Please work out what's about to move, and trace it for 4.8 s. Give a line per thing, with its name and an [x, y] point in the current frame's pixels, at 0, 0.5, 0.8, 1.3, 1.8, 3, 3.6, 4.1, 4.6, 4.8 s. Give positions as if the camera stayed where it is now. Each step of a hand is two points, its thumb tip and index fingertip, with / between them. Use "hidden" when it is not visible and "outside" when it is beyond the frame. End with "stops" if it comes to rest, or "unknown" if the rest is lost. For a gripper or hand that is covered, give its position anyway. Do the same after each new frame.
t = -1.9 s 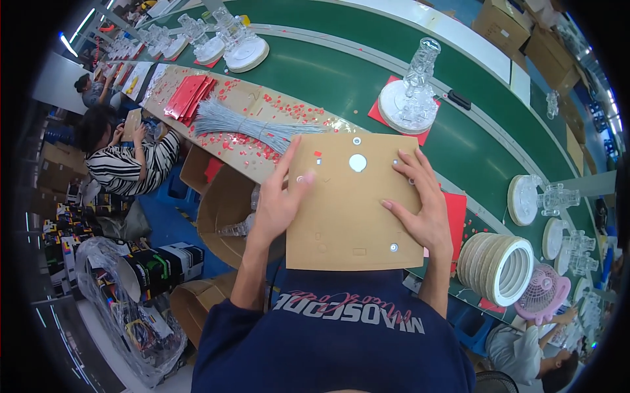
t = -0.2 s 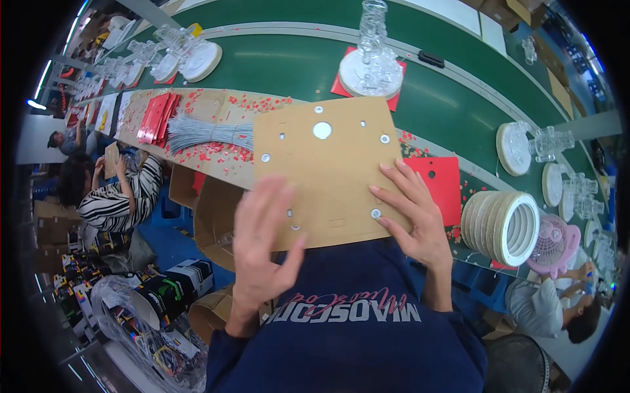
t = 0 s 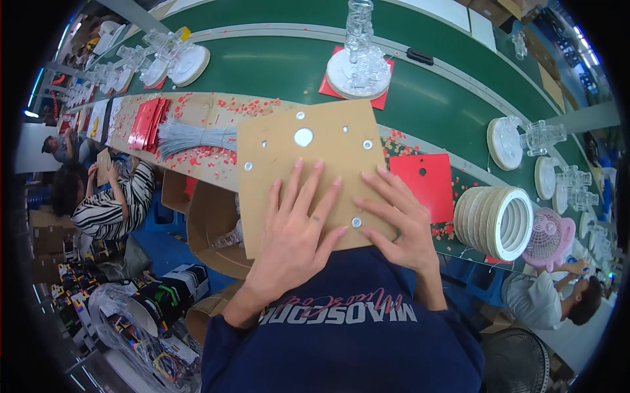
square brown cardboard panel with holes: [311, 180] [321, 197] [314, 194] [309, 190] [308, 190] [315, 174] [308, 180] stops
thin silver wire tie: hidden hidden hidden hidden hidden hidden [470, 185] [474, 167] [468, 152] [478, 171]
left hand: [331, 235]/[339, 182] [348, 254]/[348, 202] [336, 242]/[339, 194] [333, 234]/[333, 187] [335, 227]/[333, 181] [363, 242]/[358, 194] [351, 248]/[349, 207] [352, 251]/[344, 208] [353, 256]/[351, 216] [354, 255]/[352, 214]
right hand: [372, 225]/[364, 202] [308, 146]/[300, 127] [292, 147]/[291, 121] [284, 132]/[283, 129] [279, 136]/[282, 135] [554, 115]/[553, 110] [396, 210]/[373, 197] [396, 206]/[371, 191] [401, 227]/[371, 209] [397, 227]/[372, 207]

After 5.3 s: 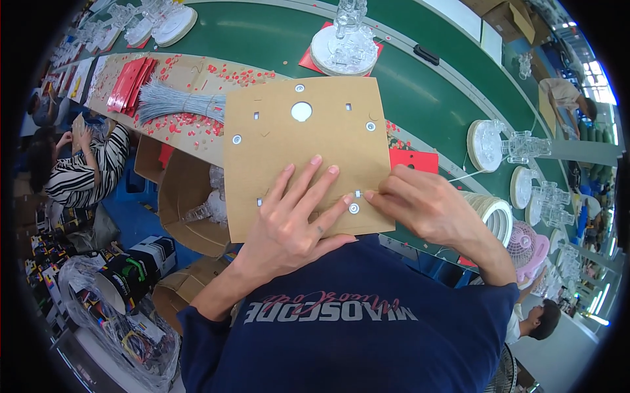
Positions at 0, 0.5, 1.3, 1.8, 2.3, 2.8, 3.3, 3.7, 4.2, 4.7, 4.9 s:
square brown cardboard panel with holes: [308, 160] [304, 157] [306, 174] [311, 165] [316, 163] [319, 161] [325, 170] [332, 167] stops
thin silver wire tie: [472, 174] [471, 161] [477, 174] [476, 167] [464, 162] [439, 167] [442, 180] [434, 200] stops
left hand: [346, 239]/[351, 197] [351, 237]/[339, 183] [341, 218]/[351, 202] [353, 205]/[352, 193] [334, 214]/[338, 200] [285, 207]/[275, 209] [284, 222]/[243, 148] [285, 224]/[250, 141] [287, 223]/[252, 138] [290, 220]/[256, 137] [285, 225]/[253, 139]
right hand: [395, 214]/[372, 191] [392, 207]/[376, 186] [393, 219]/[379, 205] [396, 210]/[384, 196] [367, 233]/[372, 176] [351, 229]/[341, 190] [335, 219]/[305, 208] [340, 235]/[304, 212] [345, 244]/[307, 211] [343, 236]/[319, 211] [338, 233]/[315, 211]

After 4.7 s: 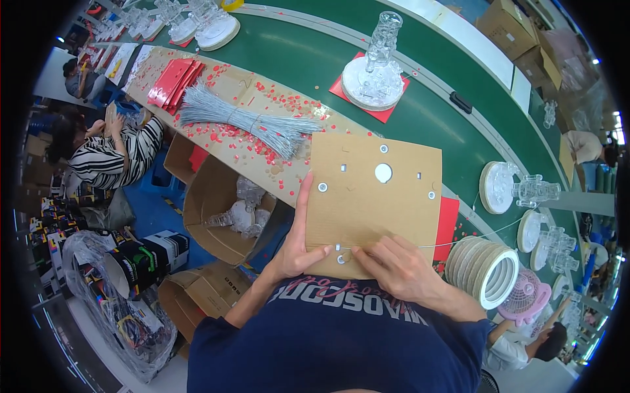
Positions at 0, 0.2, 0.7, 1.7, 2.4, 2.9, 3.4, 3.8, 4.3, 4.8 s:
square brown cardboard panel with holes: [374, 207] [372, 208] [375, 207] [376, 205] [364, 210] [369, 226] [370, 220] stops
thin silver wire tie: [451, 243] [450, 243] [441, 244] [434, 245] [399, 249] [418, 265] [426, 262] [419, 264] stops
left hand: [328, 249]/[308, 172] [323, 253]/[304, 173] [321, 260]/[302, 176] [316, 237]/[308, 240] [306, 197]/[274, 149] [369, 255]/[397, 235] [378, 247]/[405, 225] [380, 249]/[408, 220] [380, 249]/[407, 214] [383, 251]/[408, 212]
right hand: [371, 269]/[355, 246] [366, 265]/[351, 246] [364, 263]/[354, 247] [356, 265]/[343, 242] [474, 267]/[480, 251] [530, 226]/[529, 204] [478, 201]/[479, 183] [434, 217]/[430, 193] [432, 227]/[427, 200] [430, 227]/[426, 199]

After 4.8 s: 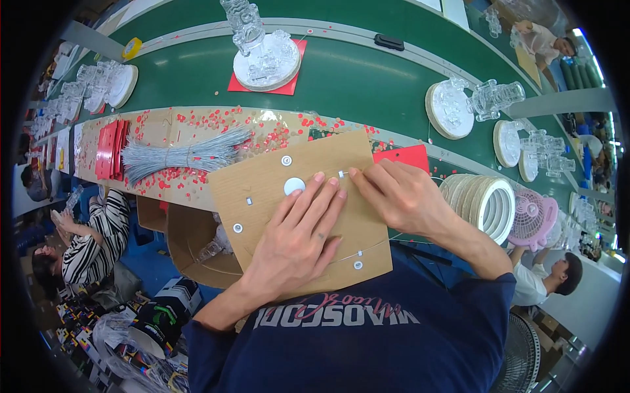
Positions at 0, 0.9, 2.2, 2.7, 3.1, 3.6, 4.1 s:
square brown cardboard panel with holes: [301, 215] [300, 219] [314, 221] [317, 224] [323, 225] stops
thin silver wire tie: [389, 239] [388, 243] [349, 249] [383, 243] [382, 252] [391, 250] [392, 248]
left hand: [333, 241]/[341, 192] [334, 243]/[341, 198] [265, 194]/[256, 196] [255, 202]/[228, 145] [270, 199]/[238, 139] [274, 199]/[246, 136] [272, 202]/[245, 143]
right hand: [377, 197]/[358, 169] [383, 197]/[363, 174] [349, 211]/[342, 190] [294, 198]/[276, 194] [319, 208]/[289, 193] [324, 212]/[295, 192] [323, 211]/[296, 195]

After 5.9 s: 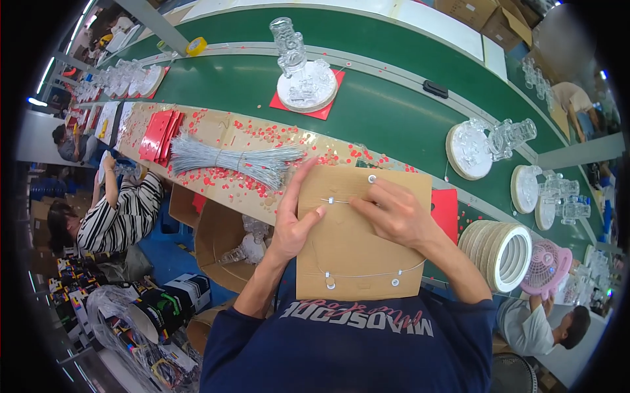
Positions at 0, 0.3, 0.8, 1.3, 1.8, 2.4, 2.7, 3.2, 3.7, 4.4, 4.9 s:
square brown cardboard panel with holes: [362, 233] [360, 231] [351, 224] [349, 224] [359, 220] [373, 210] [375, 217] [343, 216] [347, 222] [342, 222] [341, 227]
thin silver wire tie: [413, 267] [408, 267] [388, 262] [351, 269] [406, 250] [416, 229] [394, 256] [337, 261] [341, 268] [339, 271] [338, 273]
left hand: [321, 212]/[311, 157] [319, 203]/[318, 156] [308, 182]/[316, 168] [315, 186]/[314, 183] [310, 177]/[307, 180] [323, 177]/[319, 177] [324, 197]/[327, 192] [321, 185]/[327, 151] [323, 176]/[330, 170] [344, 180]/[346, 171] [338, 180]/[339, 169]
right hand: [368, 214]/[352, 197] [357, 210]/[344, 191] [337, 205]/[335, 193] [344, 227]/[349, 200] [391, 249]/[423, 228] [400, 245]/[418, 218] [352, 198]/[349, 152] [377, 182]/[387, 157] [374, 174]/[372, 165] [365, 183]/[362, 174] [365, 186]/[357, 176]

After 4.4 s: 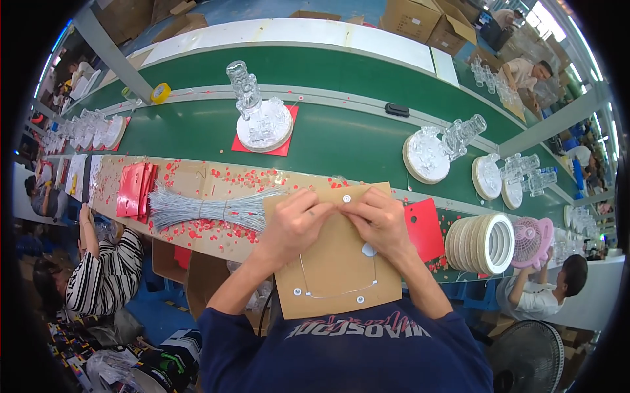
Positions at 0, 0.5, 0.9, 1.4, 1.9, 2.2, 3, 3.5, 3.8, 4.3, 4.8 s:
square brown cardboard panel with holes: [335, 250] [334, 254] [338, 255] [335, 254] [340, 256] [345, 256] [345, 257] [355, 255] stops
left hand: [328, 212]/[329, 203] [322, 213]/[322, 203] [323, 213]/[322, 209] [320, 213]/[316, 210] [322, 220]/[324, 214] [321, 225]/[320, 218] [335, 228]/[331, 219] [327, 228]/[340, 208] [317, 230]/[342, 211] [317, 232]/[345, 215] [321, 234]/[350, 218]
right hand: [347, 210]/[343, 203] [347, 213]/[339, 206] [342, 216]/[340, 208] [336, 214]/[335, 211] [340, 217]/[341, 213] [339, 216]/[340, 214] [333, 216]/[335, 207] [338, 221]/[351, 215] [341, 222]/[354, 220] [344, 219]/[341, 190] [349, 217]/[337, 190]

